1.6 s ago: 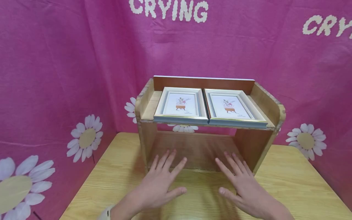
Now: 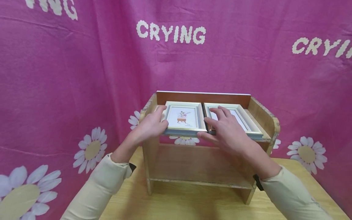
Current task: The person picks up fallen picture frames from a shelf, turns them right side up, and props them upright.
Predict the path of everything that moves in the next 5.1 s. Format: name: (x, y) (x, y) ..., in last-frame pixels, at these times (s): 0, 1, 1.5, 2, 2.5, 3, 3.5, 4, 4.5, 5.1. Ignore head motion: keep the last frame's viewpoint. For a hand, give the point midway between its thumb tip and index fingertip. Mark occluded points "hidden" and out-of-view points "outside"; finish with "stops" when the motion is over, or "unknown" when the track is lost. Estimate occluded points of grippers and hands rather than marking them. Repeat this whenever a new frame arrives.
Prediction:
cream picture frame with plant print: (183, 117) (182, 115) (180, 109) (181, 105) (181, 102) (180, 99) (180, 99) (180, 98) (179, 96) (176, 96)
right hand: (202, 129) (201, 132) (198, 120) (197, 116) (198, 108) (203, 104) (202, 105) (203, 104) (203, 102) (200, 100)

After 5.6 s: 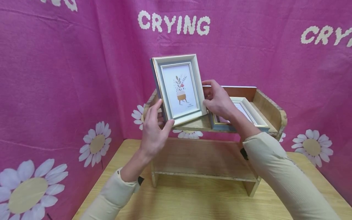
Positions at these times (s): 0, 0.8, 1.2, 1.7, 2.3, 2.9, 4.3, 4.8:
left hand: (171, 110) (175, 111) (176, 112) (180, 114) (183, 114) (181, 115) (176, 113) (173, 113)
right hand: (204, 93) (201, 95) (200, 97) (199, 96) (197, 96) (195, 62) (174, 70) (173, 70)

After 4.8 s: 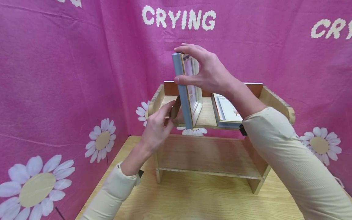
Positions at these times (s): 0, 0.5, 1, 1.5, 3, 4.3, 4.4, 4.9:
left hand: (177, 110) (175, 110) (174, 110) (174, 112) (175, 106) (176, 101) stops
right hand: (178, 67) (179, 67) (177, 67) (174, 69) (175, 67) (170, 62) (172, 59) (194, 46)

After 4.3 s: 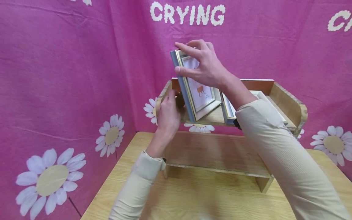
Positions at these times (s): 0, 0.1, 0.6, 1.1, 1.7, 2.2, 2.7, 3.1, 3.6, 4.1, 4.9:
left hand: (183, 98) (182, 98) (181, 98) (192, 99) (192, 100) (188, 99) (184, 98) (182, 98) (178, 96) (176, 94) (174, 94)
right hand: (178, 58) (180, 56) (202, 42) (210, 51) (210, 55) (212, 54) (214, 58) (215, 59) (216, 60) (218, 61) (219, 62)

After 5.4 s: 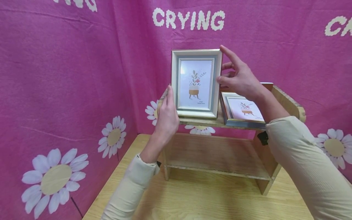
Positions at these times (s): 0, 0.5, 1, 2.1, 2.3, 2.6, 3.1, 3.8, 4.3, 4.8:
cream picture frame with plant print: (245, 109) (245, 109) (245, 109) (245, 109) (245, 109) (253, 112) (254, 110) (257, 107) (263, 100) (267, 94)
left hand: (175, 96) (180, 96) (202, 96) (237, 110) (238, 110) (234, 110) (235, 113) (239, 120) (239, 113) (238, 112)
right hand: (218, 65) (224, 67) (243, 76) (268, 100) (271, 104) (272, 107) (272, 107) (276, 107) (278, 104) (280, 105)

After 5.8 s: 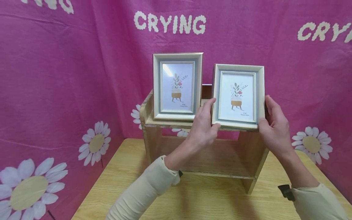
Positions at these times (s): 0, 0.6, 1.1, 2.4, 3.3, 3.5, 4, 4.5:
cream picture frame with plant print: (238, 97) (239, 91) (240, 88) (239, 87) stops
left hand: (218, 111) (216, 109) (215, 108) (213, 108) (218, 110) (219, 110) (223, 111) (227, 112)
right hand: (261, 105) (262, 100) (262, 100) (263, 95) (257, 88) (255, 87) (253, 86) (251, 86)

